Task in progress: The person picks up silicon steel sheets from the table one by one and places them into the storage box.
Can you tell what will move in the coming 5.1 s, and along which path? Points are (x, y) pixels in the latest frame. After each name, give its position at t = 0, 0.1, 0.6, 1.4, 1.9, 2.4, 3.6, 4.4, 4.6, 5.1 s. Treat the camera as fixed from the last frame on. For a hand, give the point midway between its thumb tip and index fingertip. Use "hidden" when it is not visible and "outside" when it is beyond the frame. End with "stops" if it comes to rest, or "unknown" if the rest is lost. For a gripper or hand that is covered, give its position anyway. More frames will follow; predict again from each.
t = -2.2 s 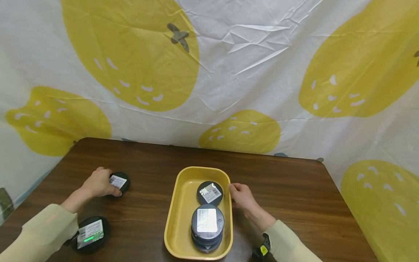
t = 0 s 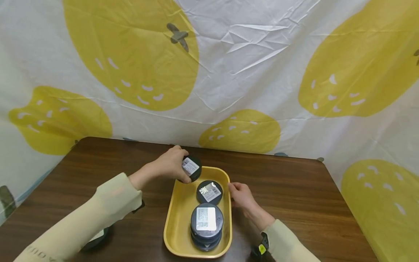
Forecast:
round black sheet with white label: (190, 167) (195, 168) (203, 170) (218, 176) (215, 180) (213, 184) (213, 188) stops
left hand: (187, 165) (191, 166) (200, 167) (214, 174) (212, 179) (211, 185) (211, 187) (198, 175) (189, 170) (176, 169)

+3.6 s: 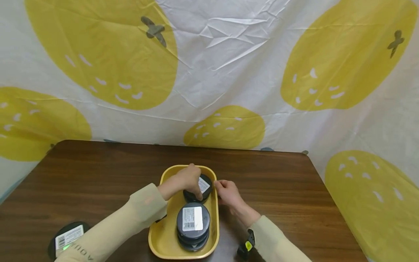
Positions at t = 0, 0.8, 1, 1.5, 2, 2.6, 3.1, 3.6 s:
left hand: (198, 186) (184, 174) (174, 170) (161, 169) (146, 172) (122, 182) (105, 191) (90, 202)

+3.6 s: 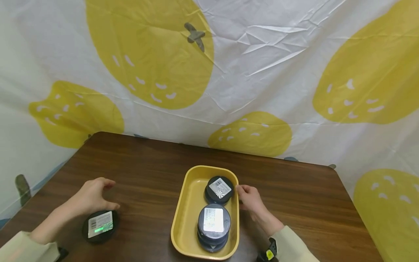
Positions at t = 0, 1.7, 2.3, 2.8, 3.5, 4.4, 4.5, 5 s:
round black sheet with white label: (101, 225) (106, 220) (163, 184) (187, 179) (212, 176) (227, 179) stops
left hand: (120, 191) (114, 212) (167, 179) (187, 172) (208, 171) (222, 176) stops

